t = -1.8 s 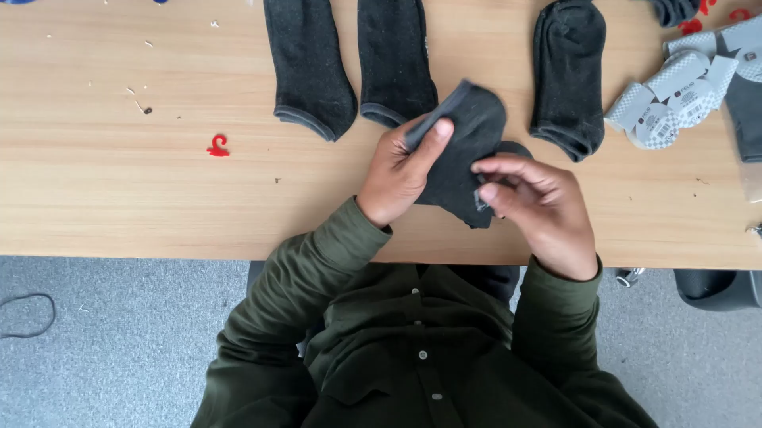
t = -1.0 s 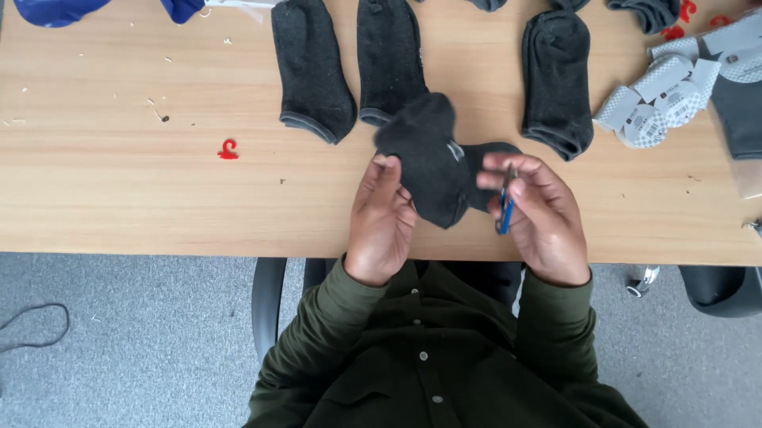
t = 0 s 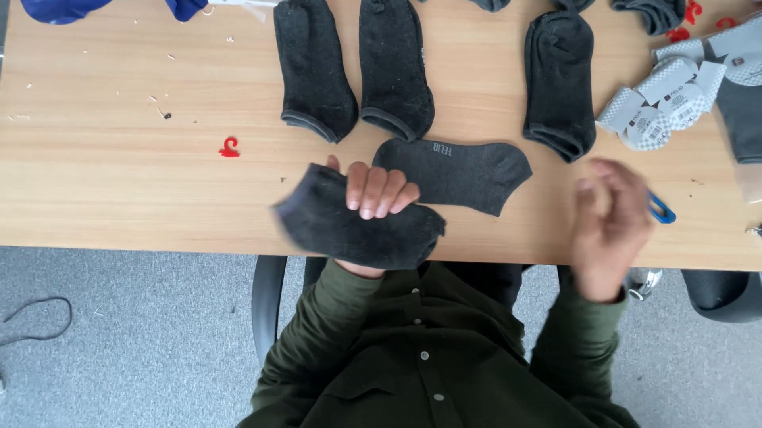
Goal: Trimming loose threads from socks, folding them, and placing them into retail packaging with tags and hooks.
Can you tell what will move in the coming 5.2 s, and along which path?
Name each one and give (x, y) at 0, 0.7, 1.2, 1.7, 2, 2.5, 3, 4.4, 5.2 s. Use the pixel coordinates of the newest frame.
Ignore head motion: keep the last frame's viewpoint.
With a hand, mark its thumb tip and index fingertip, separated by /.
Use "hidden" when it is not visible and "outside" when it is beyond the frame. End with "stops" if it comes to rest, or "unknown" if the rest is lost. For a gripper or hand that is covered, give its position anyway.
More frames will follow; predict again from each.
dark gray ankle sock: (355, 226) (470, 215) (468, 210) (470, 207) (470, 227) (469, 258) (465, 216) (470, 192) (464, 160)
left hand: (335, 157)/(350, 208) (400, 214)/(403, 178) (460, 249)/(477, 232) (464, 257)/(479, 241) (439, 247)/(416, 232) (476, 251)/(443, 275) (491, 175)/(485, 197) (392, 173)/(401, 174) (393, 158)/(378, 140)
right hand: (592, 180)/(592, 168) (554, 186)/(537, 218) (479, 223)/(479, 223) (500, 227)/(490, 221) (509, 225)/(518, 212) (490, 212)/(444, 222) (531, 244)/(473, 230) (522, 185)/(506, 183) (519, 157)/(532, 148)

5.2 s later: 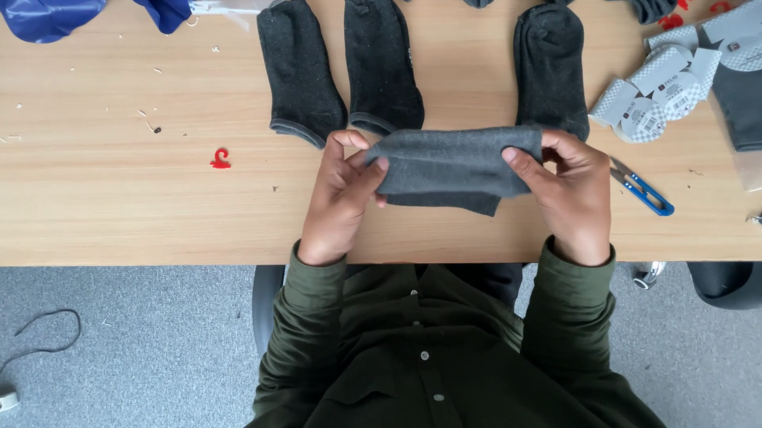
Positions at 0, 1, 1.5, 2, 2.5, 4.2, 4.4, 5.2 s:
dark gray ankle sock: (452, 160) (443, 173) (442, 187) (446, 185) (438, 202) (450, 195) stops
dark gray ankle sock: (441, 197) (443, 179) (442, 191) (446, 189) (438, 206) (450, 199) stops
left hand: (381, 163)/(365, 145) (368, 188)/(384, 175) (388, 208)/(404, 174) (396, 192)/(401, 167) (380, 205)/(402, 199) unknown
right hand: (509, 155)/(522, 146) (493, 209)/(485, 201) (494, 204)/(487, 165) (508, 177)/(502, 155) (500, 189)/(504, 173) (431, 231)/(443, 182) (432, 229)/(446, 181) (467, 198)/(470, 164)

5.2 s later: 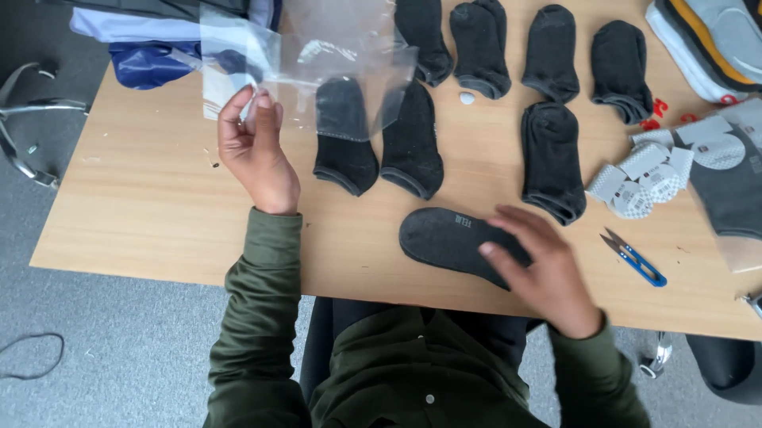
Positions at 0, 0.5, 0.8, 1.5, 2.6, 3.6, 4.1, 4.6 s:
dark gray ankle sock: (464, 244) (464, 244) (464, 244) (464, 244) (464, 244) (464, 244) (501, 246) (495, 247)
dark gray ankle sock: (464, 247) (464, 247) (464, 247) (464, 247) (464, 247) (464, 247) (499, 248) (493, 249)
clear plastic bag: (310, 83) (326, 102) (328, 98) (381, 129) (419, 176) (417, 178) (429, 196) (420, 194)
small round sticker: (467, 97) (467, 97) (465, 100) (540, 216) (520, 236) (516, 240) (542, 271) hidden
left hand: (262, 98)/(247, 89) (283, 111)/(251, 96) (282, 113)/(248, 96) (320, 134)/(300, 123) (393, 235)/(403, 245) (390, 237)/(400, 248) (415, 277)/(418, 293) (415, 245)/(381, 219)
right hand: (484, 246)/(488, 216) (480, 100)/(473, 84) (473, 104)/(467, 92) (536, 218)/(545, 214) (533, 278)/(516, 248) (522, 244)/(515, 238) (539, 272)/(537, 240) (500, 253)/(506, 234)

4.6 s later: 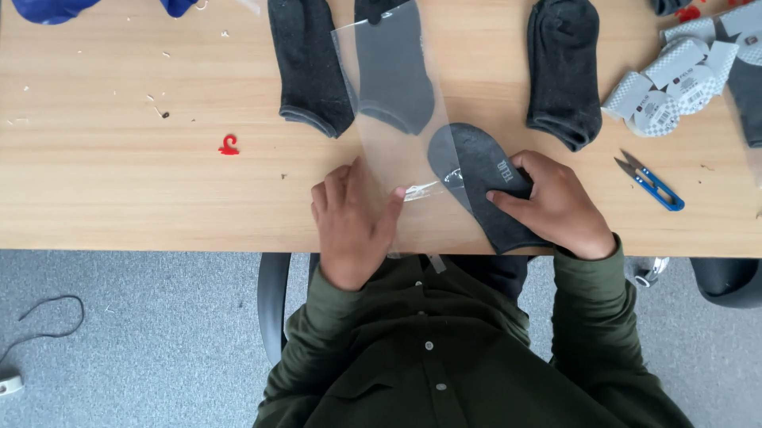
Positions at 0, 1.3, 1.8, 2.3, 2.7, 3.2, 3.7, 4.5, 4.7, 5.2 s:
dark gray ankle sock: (488, 187) (517, 170) (493, 219) (416, 213) (412, 216) (439, 214) (449, 214) (458, 212) (462, 213) (465, 214)
dark gray ankle sock: (486, 189) (514, 172) (490, 222) (413, 215) (410, 218) (436, 216) (446, 216) (456, 215) (460, 215) (463, 216)
clear plastic bag: (399, 131) (367, 119) (357, 99) stops
small round sticker: hidden (532, 228) (521, 276) (471, 256) (466, 259) (471, 264) hidden hidden hidden hidden
folded gray-white label card: (642, 106) (642, 106) (642, 106) (642, 106) (641, 106) (677, 172) (506, 201) (555, 144) (546, 144) (536, 139)
left hand: (397, 192)/(357, 164) (383, 166)/(374, 142) (470, 233)/(466, 191) (422, 210)/(426, 188) (416, 209)/(413, 179) (435, 207)/(444, 178) (455, 210)/(460, 182) (450, 206)/(450, 158) (453, 209)/(467, 167) (456, 211)/(472, 172)
right hand: (494, 191)/(501, 168) (521, 170)/(531, 131) (503, 223)/(529, 166) (705, 117)/(694, 113) (635, 123)/(667, 91) (667, 185)/(720, 143) (528, 206)/(480, 179) (570, 149)/(577, 154) (558, 149)/(561, 153) (549, 168)/(561, 140)

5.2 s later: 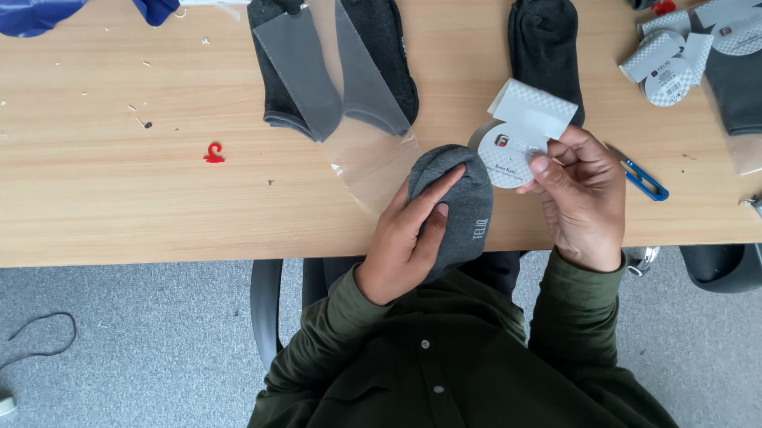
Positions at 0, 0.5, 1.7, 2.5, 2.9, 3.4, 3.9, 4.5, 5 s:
dark gray ankle sock: (455, 210) (455, 223) (450, 237) (449, 230) (455, 231) (454, 233) (477, 230) (446, 218) (485, 223)
dark gray ankle sock: (452, 213) (455, 225) (450, 239) (450, 232) (455, 233) (454, 235) (477, 232) (441, 219) (480, 223)
clear plastic bag: (342, 107) (342, 107) (342, 107) (342, 107) (342, 107) (342, 107) (342, 107) (355, 122) (379, 130)
folded gray-white label card: (522, 133) (479, 196) (464, 219) (456, 206) (458, 207) (462, 207) (489, 199) (459, 178) (505, 181)
left hand: (445, 209)/(459, 168) (451, 221)/(467, 191) (437, 216)/(420, 201) (437, 194)/(432, 164) (439, 196)/(436, 166) (443, 191)/(435, 161) (453, 200)/(444, 159) (377, 183)/(368, 183) (382, 168)/(350, 168)
right hand: (536, 162)/(547, 133) (497, 214)/(500, 154) (482, 217)/(472, 186) (491, 205)/(492, 185) (499, 201)/(497, 182) (498, 187)/(500, 157) (497, 200)/(496, 203) (461, 180)/(437, 180) (504, 184)/(494, 181)

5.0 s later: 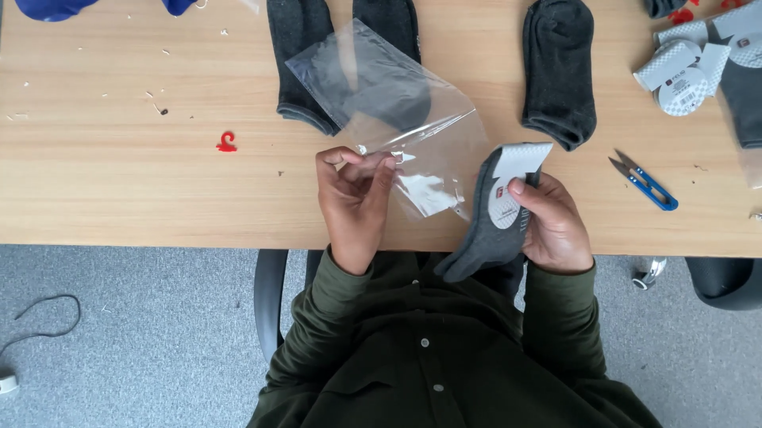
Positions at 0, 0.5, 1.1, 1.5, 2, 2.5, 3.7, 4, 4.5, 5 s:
dark gray ankle sock: (491, 222) (545, 237) (499, 243) (482, 216) (421, 255) (509, 265) (474, 240) (463, 221) (460, 217) (453, 211)
dark gray ankle sock: (486, 222) (541, 234) (494, 243) (479, 218) (494, 244) (505, 265) (474, 242) (463, 223) (460, 219) (453, 213)
clear plastic bag: (391, 125) (373, 116) (394, 118) (412, 115) (400, 124) (374, 110) (432, 136) (417, 119) (429, 126) (436, 134)
small round sticker: hidden hidden hidden (499, 251) hidden hidden hidden (481, 261) (483, 256) hidden
folded gray-white label card: (513, 182) (591, 164) (528, 203) (488, 176) (401, 244) (521, 233) (469, 204) (455, 183) (450, 173) (442, 170)
left hand: (392, 162)/(360, 160) (396, 163)/(379, 145) (424, 164)/(410, 137) (426, 176)/(397, 144) (402, 175)/(413, 140) (389, 151)/(397, 127) (468, 190)/(467, 176) (445, 174)/(447, 177) (455, 184)/(453, 196) (442, 168)/(446, 160)
right hand: (512, 184)/(502, 181) (563, 198)/(541, 188) (518, 200)/(507, 187) (489, 179)/(491, 171) (454, 235)/(426, 228) (521, 240)/(514, 225) (471, 199)/(480, 227) (466, 208)/(464, 204) (471, 205)/(471, 199) (460, 198)/(461, 197)

